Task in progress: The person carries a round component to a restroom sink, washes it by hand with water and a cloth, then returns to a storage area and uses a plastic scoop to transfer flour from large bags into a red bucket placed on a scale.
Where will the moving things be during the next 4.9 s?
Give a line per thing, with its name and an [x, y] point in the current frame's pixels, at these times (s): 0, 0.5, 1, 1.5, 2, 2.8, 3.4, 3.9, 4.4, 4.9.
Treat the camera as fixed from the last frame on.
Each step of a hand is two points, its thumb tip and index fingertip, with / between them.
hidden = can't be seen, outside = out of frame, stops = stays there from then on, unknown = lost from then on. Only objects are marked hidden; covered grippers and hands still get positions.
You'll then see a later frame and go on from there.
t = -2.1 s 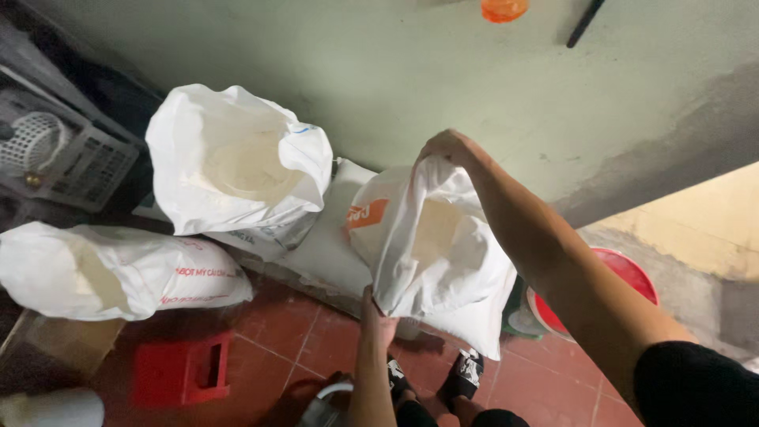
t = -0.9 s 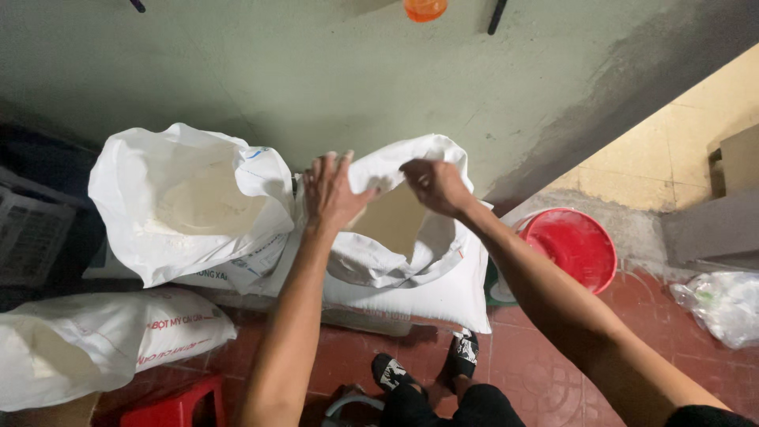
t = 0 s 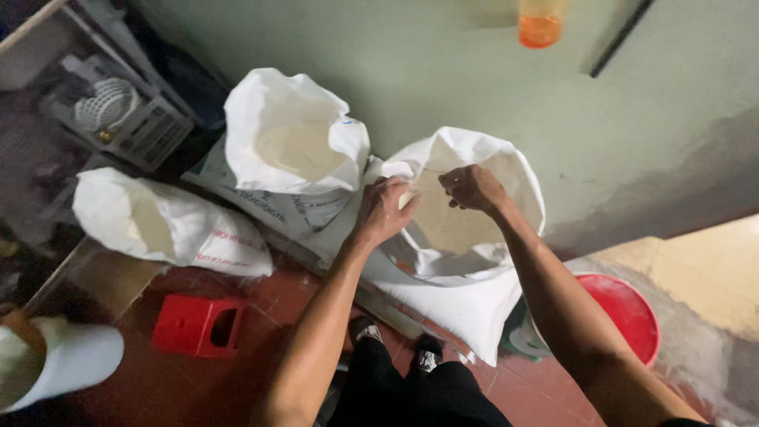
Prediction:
white flour sack with green-blue print: [294, 145] [301, 137] [302, 147] [301, 148] [310, 148] [304, 144] [302, 142] [330, 166] stops
translucent plastic scoop: [294, 148] [303, 156] [310, 162] [319, 156] [321, 174] [312, 166] [299, 154] [322, 157] [316, 143] [336, 153]
left hand: [417, 200]/[413, 192] [256, 135]/[245, 121] [241, 140]/[244, 106] [239, 134]/[244, 96] [244, 125]/[253, 84] [246, 125]/[249, 82] [240, 110]/[251, 66] [326, 73]/[333, 83] [282, 96]/[314, 83] [273, 111]/[302, 83]
right hand: [451, 182]/[445, 182] [309, 164]/[323, 166] [313, 161]/[322, 154] [339, 159]/[329, 142] [335, 179]/[355, 169] [330, 171]/[333, 176] [321, 168]/[319, 170] [341, 172]/[341, 175] [341, 166]/[339, 167] [369, 185]/[369, 191]

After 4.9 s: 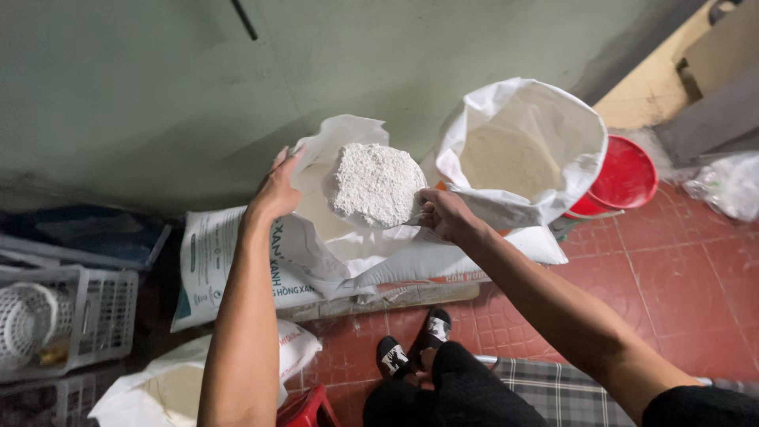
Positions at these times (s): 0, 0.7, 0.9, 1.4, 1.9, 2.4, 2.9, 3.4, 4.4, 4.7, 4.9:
white flour sack with green-blue print: [344, 213] [310, 204] [310, 204] [310, 204] [310, 204] [310, 204] [310, 204] [310, 204] [353, 211] [351, 211] [357, 208]
translucent plastic scoop: [375, 187] [540, 129] [613, 118] [656, 150] [591, 182] [590, 179] [605, 168] [671, 135] [339, 197] [328, 203] [329, 202]
left hand: [291, 191]/[302, 145] [434, 118]/[435, 76] [528, 93]/[534, 51] [669, 117]/[677, 90] [594, 164]/[589, 142] [578, 178]/[577, 170] [588, 161]/[586, 154] [655, 109]/[656, 93] [298, 216]/[282, 181] [290, 210]/[266, 170] [289, 204]/[265, 168]
right hand: [420, 194]/[425, 199] [590, 153]/[588, 156] [671, 148]/[669, 147] [696, 171]/[705, 173] [611, 195]/[608, 193] [587, 179]/[610, 177] [588, 182]/[616, 158] [712, 139]/[703, 136] [334, 198]/[368, 166] [321, 199]/[344, 167] [316, 194]/[343, 170]

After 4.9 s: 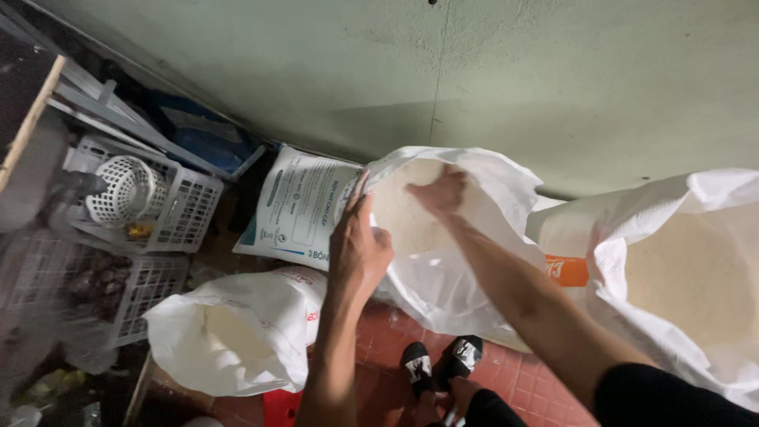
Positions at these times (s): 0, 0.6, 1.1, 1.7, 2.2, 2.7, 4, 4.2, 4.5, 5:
white flour sack with green-blue print: [448, 235] [438, 235] [428, 225] [423, 233] [436, 239] [437, 229] [435, 213] stops
translucent plastic scoop: [417, 204] [415, 206] [418, 220] [399, 223] [395, 210] [435, 219] [534, 240] [615, 237] outside outside
left hand: [378, 228]/[368, 175] [377, 218]/[365, 177] [370, 228]/[364, 178] [379, 234]/[390, 181] [383, 213]/[414, 184] [466, 128]/[464, 139] [447, 121]/[483, 130] [525, 111]/[551, 112] outside outside
right hand: [408, 191]/[447, 173] [421, 218]/[440, 175] [439, 218]/[449, 213] [421, 214]/[417, 211] [423, 212]/[418, 209] [466, 228]/[465, 227] [589, 292]/[589, 295] [683, 305]/[682, 315] outside outside

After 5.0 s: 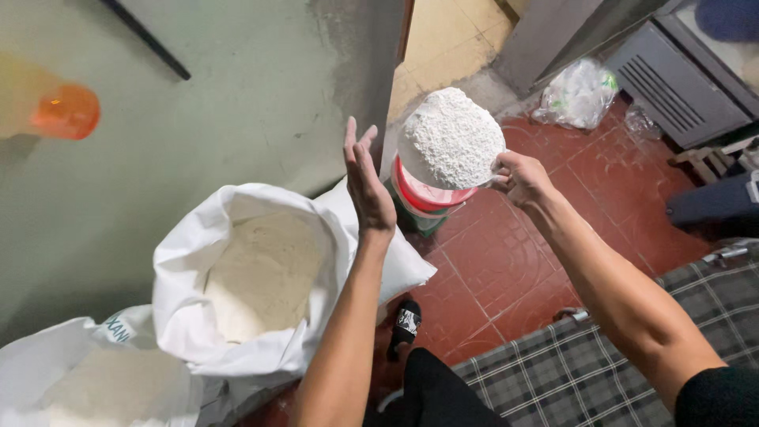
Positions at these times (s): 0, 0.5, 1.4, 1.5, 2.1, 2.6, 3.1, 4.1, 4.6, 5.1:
translucent plastic scoop: [451, 142] [447, 167] [442, 164] [438, 163] [464, 155] [254, 303] outside outside outside outside
left hand: [355, 148]/[349, 120] [382, 171]/[383, 160] [366, 197]/[371, 193] [367, 197]/[373, 193] [382, 191]/[382, 178] outside/[132, 405] outside outside outside outside
right hand: [496, 162]/[504, 160] [469, 179]/[470, 179] [426, 168]/[457, 148] [424, 168]/[454, 143] [482, 141]/[490, 144] [293, 335]/[271, 261] outside outside outside outside

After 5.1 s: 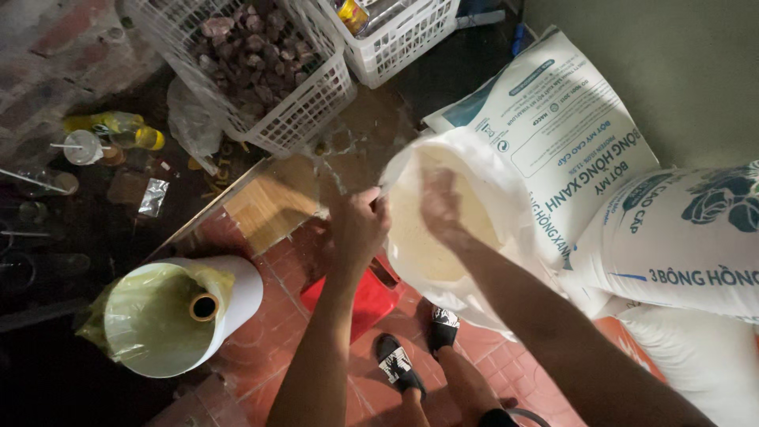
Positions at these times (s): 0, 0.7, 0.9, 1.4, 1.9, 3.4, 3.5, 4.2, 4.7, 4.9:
translucent plastic scoop: [436, 196] [425, 207] [446, 201] [439, 232] [439, 242] [440, 236] [445, 238] [631, 275] outside outside
left hand: [384, 192]/[378, 202] [385, 193]/[380, 205] [367, 189]/[365, 202] [390, 242]/[370, 248] [404, 249]/[392, 260] [402, 292]/[373, 241] [409, 295]/[382, 249] [507, 338]/[464, 255] unknown
right hand: [429, 189]/[427, 162] [455, 232]/[439, 201] [470, 218]/[460, 179] [476, 246]/[471, 206] [458, 245]/[467, 241] [479, 262]/[473, 250] [482, 266]/[478, 256] [691, 349]/[667, 337] outside outside

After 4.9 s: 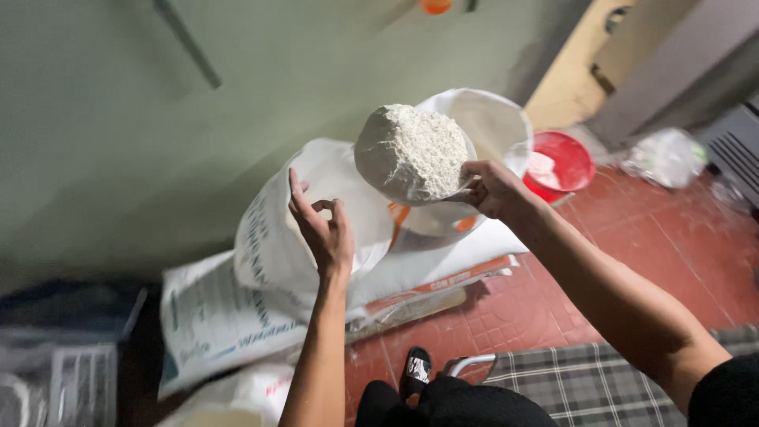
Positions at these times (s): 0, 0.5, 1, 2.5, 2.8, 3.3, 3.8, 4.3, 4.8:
translucent plastic scoop: [414, 154] [567, 100] [587, 137] [553, 153] [572, 146] [605, 161] [570, 146] [587, 149] [594, 137]
left hand: [335, 202]/[291, 169] [471, 118]/[455, 75] [589, 98]/[571, 76] [520, 164]/[516, 161] [532, 166]/[529, 165] [554, 188]/[552, 188] [540, 170]/[538, 177] [546, 167]/[555, 176] [552, 164]/[542, 161]
right hand: [465, 171]/[461, 176] [603, 130]/[613, 135] [615, 156]/[614, 155] [538, 166]/[559, 139] [560, 160]/[588, 136] [638, 170]/[616, 169] [590, 153]/[577, 158] [609, 153]/[593, 164] [616, 143]/[601, 148]

